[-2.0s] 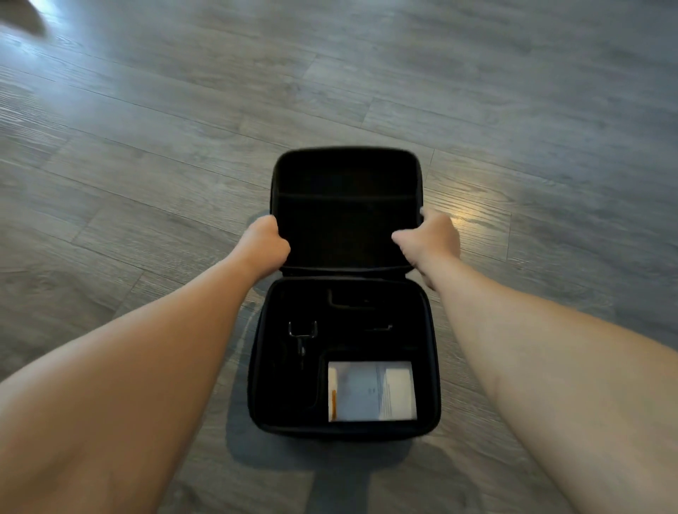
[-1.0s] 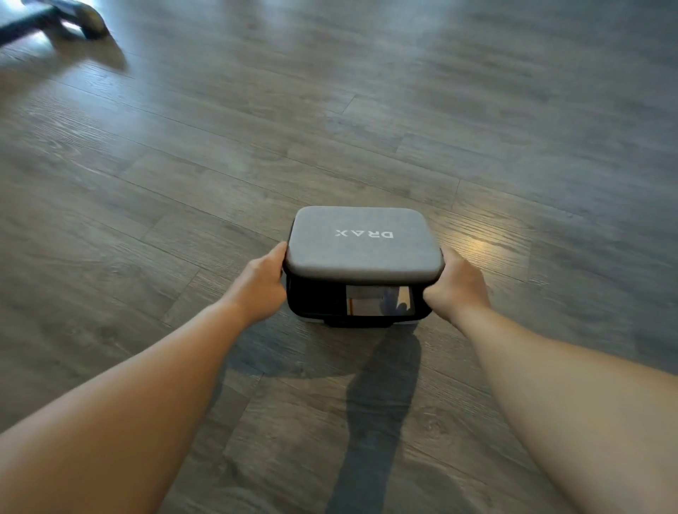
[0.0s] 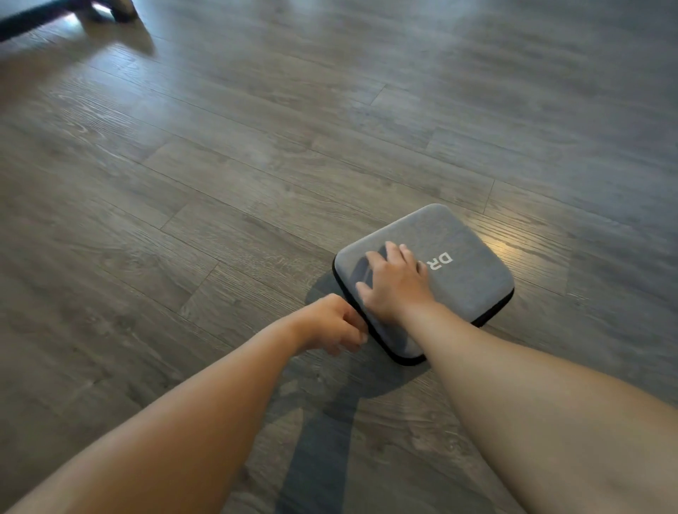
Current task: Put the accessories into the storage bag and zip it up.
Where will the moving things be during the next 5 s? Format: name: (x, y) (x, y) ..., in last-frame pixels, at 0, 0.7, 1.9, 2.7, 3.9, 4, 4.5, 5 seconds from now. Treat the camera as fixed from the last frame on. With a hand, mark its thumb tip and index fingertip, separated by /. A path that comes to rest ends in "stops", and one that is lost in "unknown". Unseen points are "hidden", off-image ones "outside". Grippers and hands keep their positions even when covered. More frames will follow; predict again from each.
gray DRAX storage case: (424, 282) (427, 277) (429, 271) (396, 278) (347, 259) (344, 256) (305, 263) (305, 268)
left hand: (355, 337)/(358, 339) (330, 271)/(354, 255) (343, 303)/(348, 311) (301, 296)/(307, 301) (264, 312)/(273, 316) (268, 316)/(275, 324) (248, 320)/(250, 330) (240, 318)/(249, 306)
right hand: (355, 284)/(365, 255) (361, 309)/(356, 264) (374, 305)/(366, 256) (381, 358)/(354, 284) (357, 320)/(382, 253) (348, 316)/(381, 253) (312, 344)/(323, 290) (316, 338)/(301, 281)

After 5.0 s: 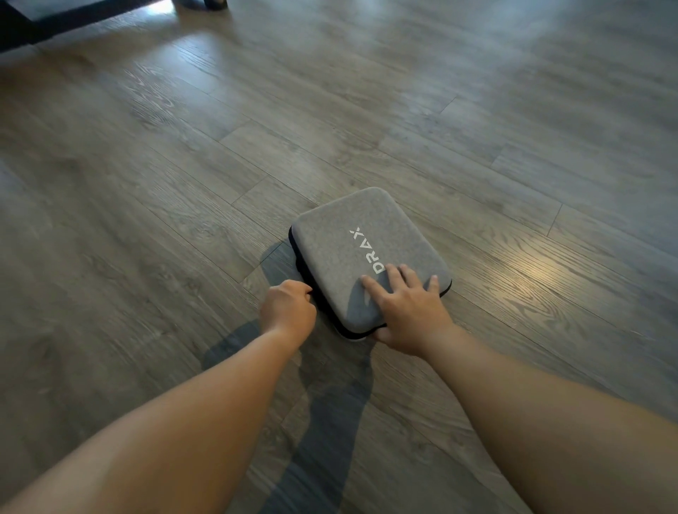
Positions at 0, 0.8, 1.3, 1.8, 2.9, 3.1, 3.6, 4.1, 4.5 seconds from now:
gray DRAX storage case: (370, 261) (377, 243) (357, 243) (346, 247) (350, 256) (353, 254) (354, 258) (347, 264) (345, 264)
left hand: (302, 298)/(310, 288) (321, 306)/(327, 308) (320, 312)/(323, 316) (288, 307)/(293, 309) (282, 322)/(287, 331) (289, 329)/(294, 340) (299, 333)/(301, 346) (294, 327)/(283, 344) (298, 278)/(284, 283)
right hand: (371, 329)/(365, 272) (365, 309)/(404, 246) (345, 302)/(389, 271) (374, 324)/(367, 269) (329, 323)/(330, 267) (301, 315)/(321, 275) (352, 315)/(368, 247) (321, 309)/(360, 268) (370, 282)/(398, 253)

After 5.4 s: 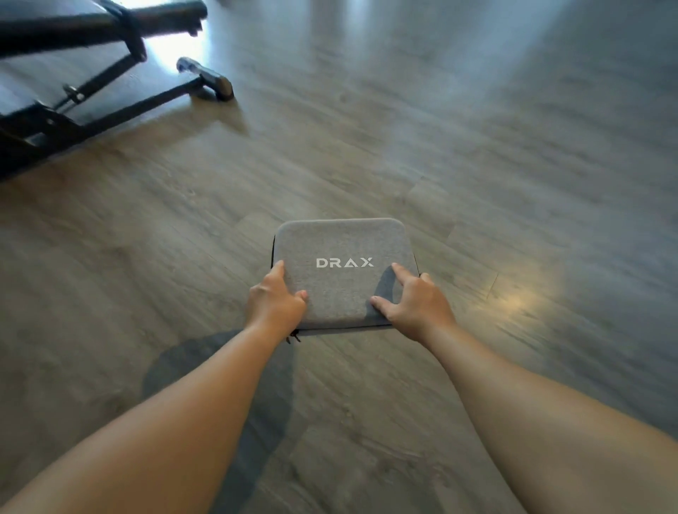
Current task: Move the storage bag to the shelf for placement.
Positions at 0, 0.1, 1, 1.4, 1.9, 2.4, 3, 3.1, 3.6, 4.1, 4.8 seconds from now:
gray DRAX storage case: (344, 276) (331, 241) hidden hidden hidden hidden hidden hidden hidden hidden outside
left hand: (299, 283)/(272, 252) (279, 263)/(245, 225) unknown
right hand: (369, 291)/(395, 255) (366, 267)/(393, 224) unknown

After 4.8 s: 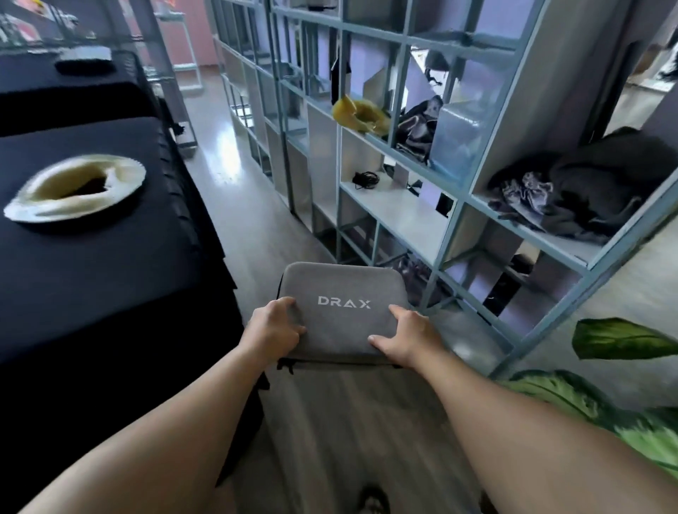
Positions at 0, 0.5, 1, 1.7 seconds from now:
gray DRAX storage case: (343, 315) (369, 226) (396, 210) (415, 221)
left hand: (307, 327)/(297, 299) (342, 230)/(337, 215) (372, 206)/(376, 197) (390, 207)/(404, 203)
right hand: (366, 333)/(389, 307) (385, 237)/(403, 225) (402, 223)/(425, 220) (417, 236)/(436, 231)

